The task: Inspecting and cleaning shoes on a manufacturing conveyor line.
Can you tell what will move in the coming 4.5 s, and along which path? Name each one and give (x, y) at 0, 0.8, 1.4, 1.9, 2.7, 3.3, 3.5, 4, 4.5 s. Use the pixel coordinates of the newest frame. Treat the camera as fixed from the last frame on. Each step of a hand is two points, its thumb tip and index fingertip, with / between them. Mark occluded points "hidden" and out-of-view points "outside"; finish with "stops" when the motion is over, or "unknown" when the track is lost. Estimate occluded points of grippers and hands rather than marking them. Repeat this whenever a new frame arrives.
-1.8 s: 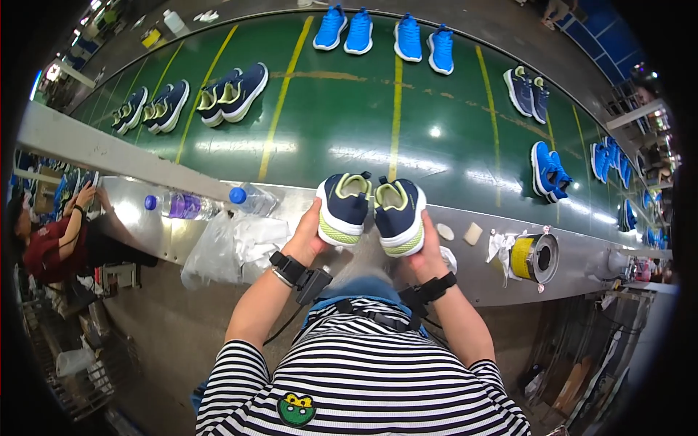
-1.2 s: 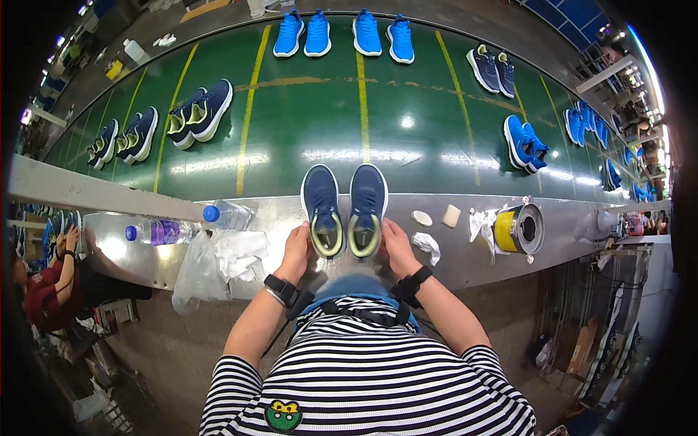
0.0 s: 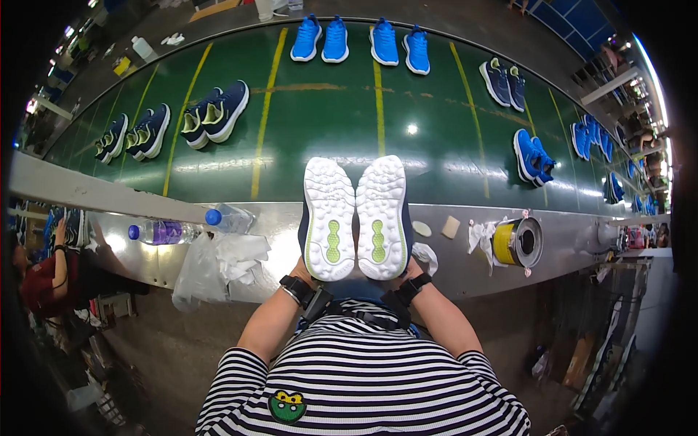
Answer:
navy sneaker with lime lining: (328, 218) (382, 162) (435, 138) stops
navy sneaker with lime lining: (383, 218) (439, 168) (460, 148) stops
navy sneaker with lime lining: (201, 118) (201, 118) (201, 118) (228, 122) (310, 234) (314, 225) stops
navy sneaker with lime lining: (226, 112) (226, 112) (226, 112) (258, 116) (353, 245) stops
small white cloth: (425, 257) (425, 257) (425, 257) (425, 257) (413, 248) (368, 232) stops
left hand: (322, 236)/(335, 229) (366, 177)/(368, 167) (267, 111)/(264, 104) (253, 135)/(240, 131) (330, 297)/(328, 275) (348, 263)/(348, 221) stops
right hand: (379, 231)/(371, 222) (438, 191)/(438, 181) (475, 169)/(477, 163) (422, 199)/(419, 195) (412, 255)/(413, 250) (367, 240)/(370, 238) (366, 241)/(368, 240) (369, 239)/(370, 240) (368, 244)/(369, 243)

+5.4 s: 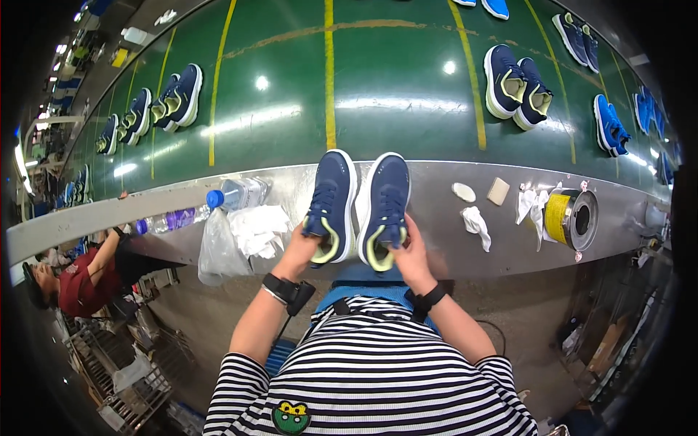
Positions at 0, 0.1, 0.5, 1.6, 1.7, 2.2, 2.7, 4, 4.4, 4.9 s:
navy sneaker with lime lining: (330, 207) (331, 211) (341, 215) (329, 254) (333, 254) (338, 257) (337, 260) stops
small white cloth: (476, 226) (476, 226) (476, 226) (460, 235) (399, 268) (362, 276) (365, 281) (354, 249) (339, 266) (337, 263)
left hand: (324, 237)/(323, 217) (321, 241)/(325, 225) (332, 245)/(340, 233) (324, 285)/(328, 276) (327, 283)/(333, 277) (331, 287)/(341, 278) (329, 291)/(341, 277) (328, 288)/(336, 275) (326, 279)/(335, 269) (327, 277)/(334, 268)
right hand: (389, 242)/(402, 217) (395, 242)/(401, 218) (411, 243)/(404, 231) (457, 236)/(457, 230) (408, 263)/(409, 254) (355, 268)/(361, 267) (357, 274)/(361, 274) (352, 247)/(354, 245) (346, 269)/(341, 263) (348, 266)/(339, 260)

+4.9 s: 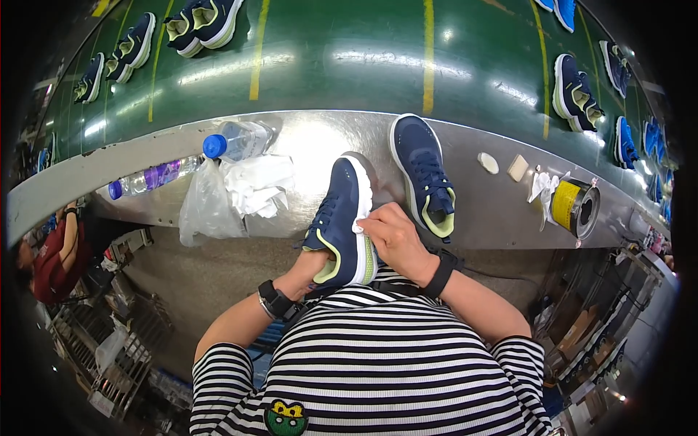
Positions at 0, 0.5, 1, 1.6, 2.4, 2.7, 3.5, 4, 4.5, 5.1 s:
small white cloth: (359, 227) (371, 247) (376, 238) (381, 248) (377, 237) (379, 249) (381, 250) (377, 238) (385, 260) (364, 225)
right hand: (370, 230)/(361, 224) (364, 254)/(367, 242) (367, 229)/(372, 232) (369, 239)/(376, 240) (366, 234)/(373, 233) (366, 241)/(373, 241) (364, 238)/(369, 239) (365, 225)/(368, 229) (365, 247)/(371, 248) (365, 224)/(367, 219)

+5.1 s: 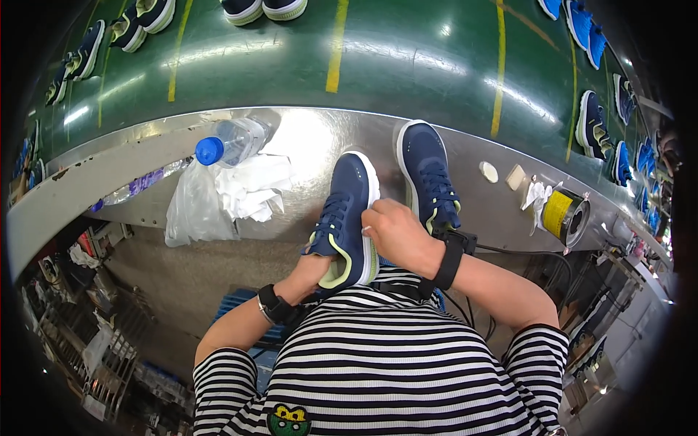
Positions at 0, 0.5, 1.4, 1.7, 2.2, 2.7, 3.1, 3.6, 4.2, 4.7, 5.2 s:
navy sneaker with lime lining: (349, 221) (348, 218) (343, 213) (343, 211) (343, 210) (340, 207) (336, 203) (348, 214) (343, 197) (334, 184) (341, 180)
small white cloth: (366, 231) hidden hidden (378, 258) (375, 250) (379, 264) (390, 240) (387, 248) (485, 234) (493, 203) (493, 203)
left hand: (337, 236)/(343, 227) (338, 247)/(345, 231) (335, 244)/(343, 227) (334, 240)/(341, 226) (335, 233)/(342, 224) (329, 239)/(338, 224) (334, 230)/(340, 211) (343, 244)/(347, 226) (335, 217)/(346, 206) (326, 210)/(336, 196) (334, 210)/(339, 199)
right hand: (368, 231)/(370, 226) (367, 220)/(368, 214) (367, 223)/(366, 219) (374, 246)/(371, 243) (369, 238)/(366, 233) (373, 254)/(372, 250) (382, 230)/(379, 227) (375, 237)/(379, 237) (500, 211)/(498, 208) (454, 211)/(460, 183) (437, 211)/(432, 195)

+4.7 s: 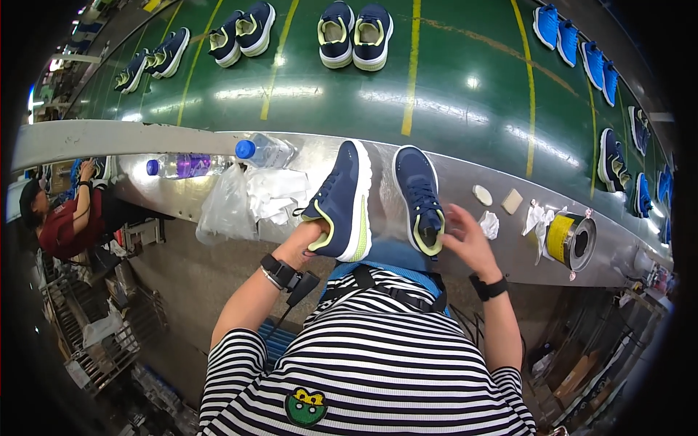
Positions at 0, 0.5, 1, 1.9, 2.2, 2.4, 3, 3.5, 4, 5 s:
navy sneaker with lime lining: (342, 202) (349, 199) (356, 182) (347, 187) (353, 187) (359, 187) (355, 195) (352, 192) (354, 199) (315, 240)
small white cloth: (489, 225) (489, 225) (489, 225) (570, 233) (565, 248) (549, 281) (371, 224) (365, 207) (335, 246) (349, 238)
left hand: (334, 222)/(344, 213) (340, 224)/(347, 216) (346, 214)/(342, 195) (341, 236)/(340, 216) (347, 235)/(344, 220) (357, 232)/(354, 217) (351, 235)/(352, 221) (351, 234)/(352, 221) (353, 226)/(346, 217) (327, 236)/(332, 235)
right hand: (448, 232)/(455, 207) (434, 234)/(432, 220) (475, 231)/(483, 218) (571, 237)/(572, 233) (570, 253)/(572, 249) (552, 289)/(559, 282) (371, 220)/(371, 217) (368, 208)/(366, 205) (347, 247)/(348, 242) (344, 240)/(350, 239)

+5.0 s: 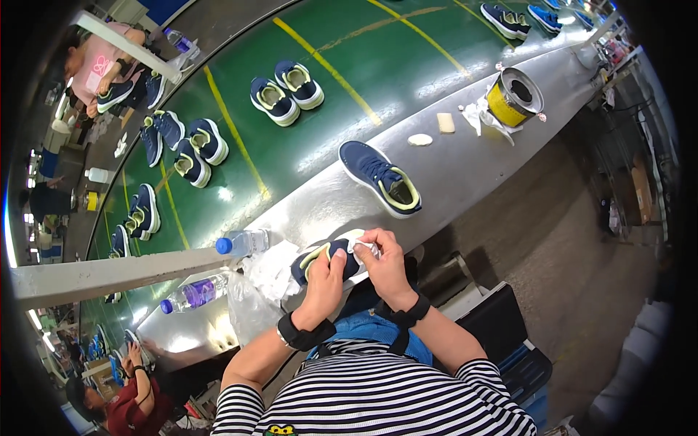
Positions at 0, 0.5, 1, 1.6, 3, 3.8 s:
navy sneaker with lime lining: (333, 261) (347, 228) (334, 215) (338, 232) (325, 229) (325, 229)
navy sneaker with lime lining: (380, 179) (380, 179) (371, 186) (389, 194) (370, 199) (381, 195)
small white cloth: (363, 246) (412, 230) (445, 180) (445, 180) (436, 179) (376, 172)
left hand: (341, 252)/(346, 252) (360, 283)/(358, 275) (339, 252)/(324, 239) (334, 269)/(305, 239) (366, 244)/(348, 229) (414, 220)/(404, 235)
right hand: (357, 247)/(361, 243) (415, 214)/(413, 210) (401, 200)/(398, 177) (413, 221)/(411, 180) (438, 181)/(434, 173) (382, 168)/(376, 166)

